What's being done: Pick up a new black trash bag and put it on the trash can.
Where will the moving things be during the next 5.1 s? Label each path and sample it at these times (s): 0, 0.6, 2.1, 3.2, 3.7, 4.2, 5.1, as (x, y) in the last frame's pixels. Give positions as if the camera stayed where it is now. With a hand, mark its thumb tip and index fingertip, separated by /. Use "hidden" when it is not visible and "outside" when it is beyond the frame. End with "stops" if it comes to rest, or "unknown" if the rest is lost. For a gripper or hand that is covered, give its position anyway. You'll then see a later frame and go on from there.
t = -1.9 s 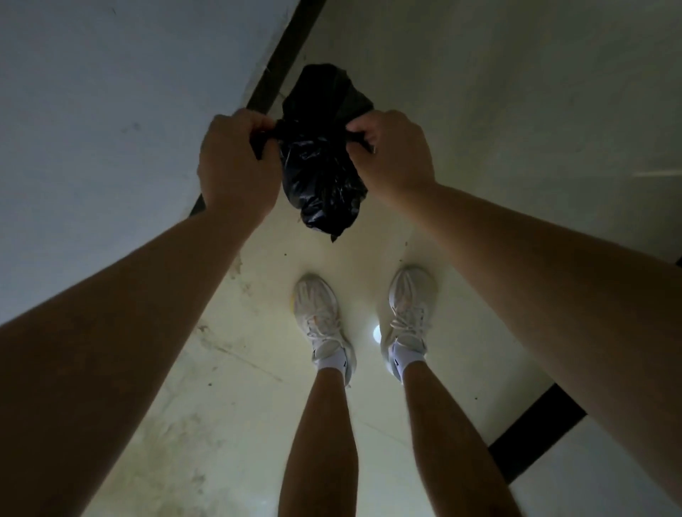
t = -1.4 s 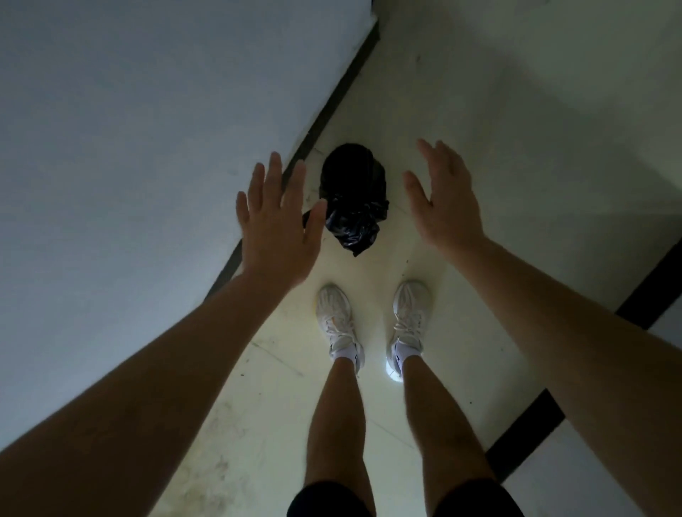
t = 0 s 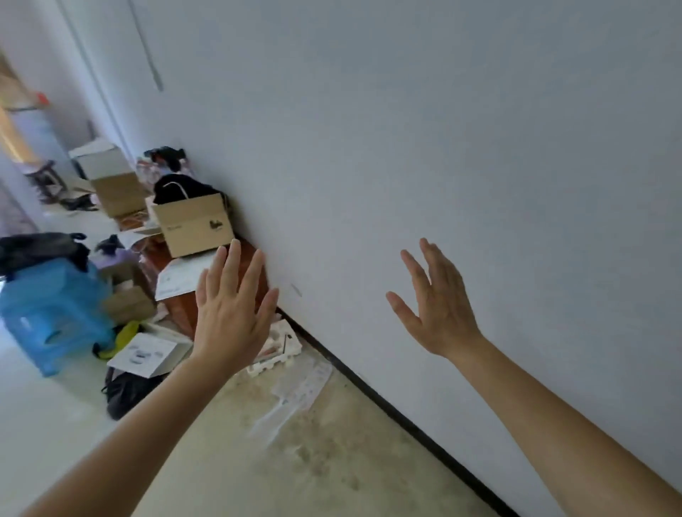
empty black trash bag: (41, 250) (41, 250) (41, 250) (41, 250) (41, 250) (32, 242) outside
left hand: (273, 290)/(258, 255) (28, 258)/(4, 242) outside outside (25, 232)/(35, 228) (25, 237)/(30, 238) outside
right hand: (393, 292)/(407, 253) (133, 244)/(138, 220) outside (2, 187)/(16, 184) (30, 237)/(45, 232) (25, 247)/(43, 242) outside

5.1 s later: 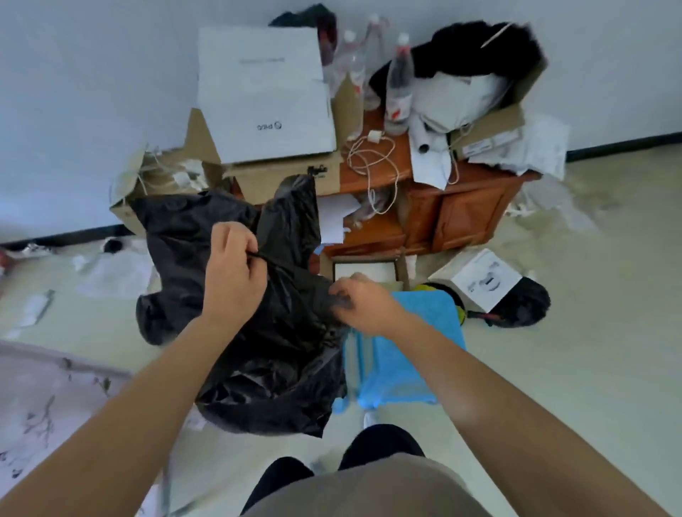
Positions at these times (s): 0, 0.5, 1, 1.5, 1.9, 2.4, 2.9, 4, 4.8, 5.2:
empty black trash bag: (261, 314) (407, 326) outside hidden hidden hidden hidden hidden outside outside
left hand: (247, 260)/(251, 252) (483, 323)/(512, 338) unknown
right hand: (335, 305)/(331, 293) (499, 446)/(504, 430) outside unknown

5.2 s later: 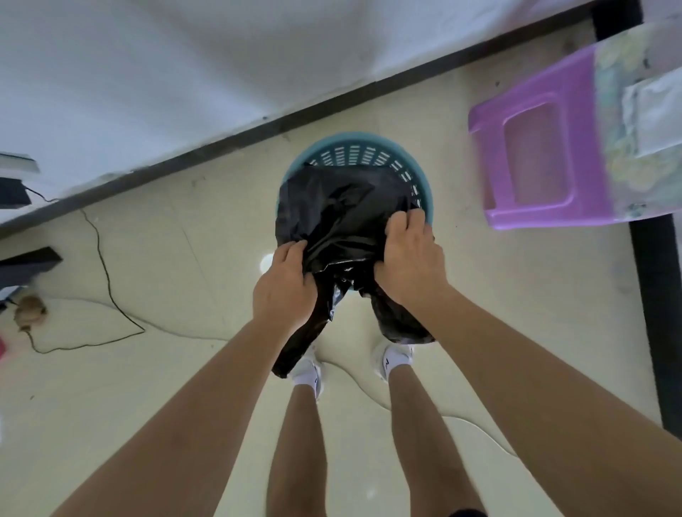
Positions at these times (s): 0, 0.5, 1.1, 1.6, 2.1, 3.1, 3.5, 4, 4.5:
empty black trash bag: (343, 229) (342, 232) (352, 234) (359, 244) (368, 241) (353, 182) (367, 162) (396, 157) (395, 151)
blue plastic trash can: (357, 203) (357, 203) (357, 203) (357, 203) (357, 203) (357, 203) (368, 190) (387, 183) (387, 177)
left hand: (301, 269)/(300, 238) (322, 231)/(312, 219) (253, 217)/(255, 216) (289, 205)/(273, 222) (296, 205)/(277, 215) (312, 134)/(316, 140) (320, 130)/(313, 132) (372, 131)/(368, 97) (359, 170)/(353, 165)
right hand: (382, 264)/(393, 233) (361, 214)/(371, 197) (454, 206)/(465, 206) (398, 285)/(432, 249) (450, 263)/(454, 242) (417, 156)/(424, 158) (420, 183)/(444, 179) (454, 193)/(468, 196) (466, 200)/(451, 200)

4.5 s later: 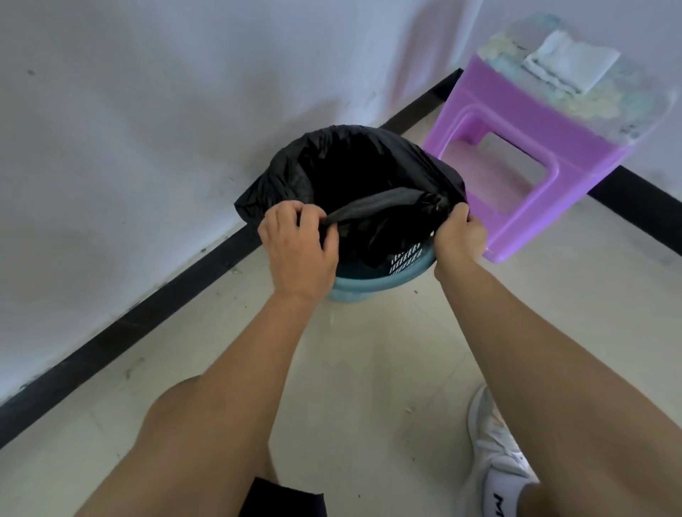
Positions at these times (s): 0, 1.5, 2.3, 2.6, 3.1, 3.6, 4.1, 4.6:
empty black trash bag: (357, 192) (356, 219) (360, 227) (370, 220) (362, 218) (362, 217) (363, 213) (365, 205)
blue plastic trash can: (362, 240) (358, 267) (357, 258) (362, 252) (359, 247) (358, 249) (361, 240) (364, 237)
left hand: (328, 226)/(318, 223) (329, 304)/(321, 291) (280, 238)/(262, 202) (291, 231)/(267, 193) (282, 210)/(274, 223) (285, 240)/(266, 225) (287, 242)/(251, 197) (285, 230)/(260, 199)
right hand: (462, 209)/(445, 221) (450, 278)/(462, 272) (441, 255)/(437, 250) (500, 201)/(487, 200) (440, 199)/(449, 197) (415, 254)/(456, 188) (428, 248)/(426, 225) (432, 224)/(433, 210)

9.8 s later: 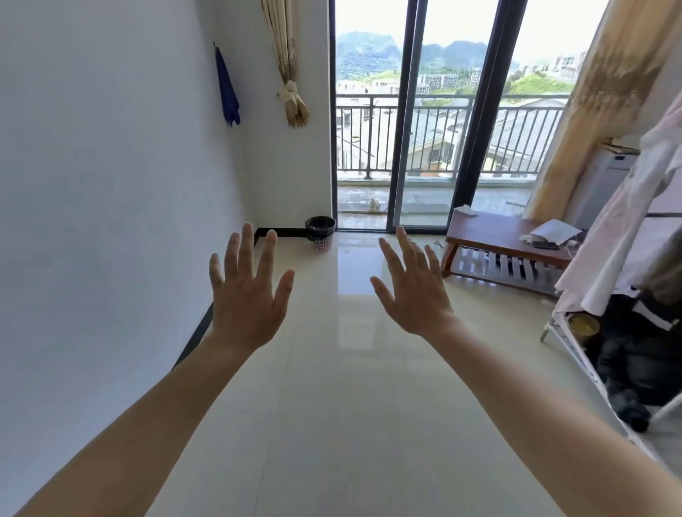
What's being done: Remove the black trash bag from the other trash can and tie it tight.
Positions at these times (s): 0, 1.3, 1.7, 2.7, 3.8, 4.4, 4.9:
left hand: (288, 272)/(270, 235) (314, 143)/(307, 139) (319, 143)/(314, 137) (310, 199)/(304, 200) (311, 224)/(310, 231) (323, 217)/(324, 215) (307, 217)/(305, 210)
right hand: (376, 279)/(386, 242) (344, 152)/(348, 142) (343, 148)/(347, 141) (329, 200)/(333, 199) (331, 224)/(332, 226) (327, 225)/(329, 227) (329, 213)/(329, 212)

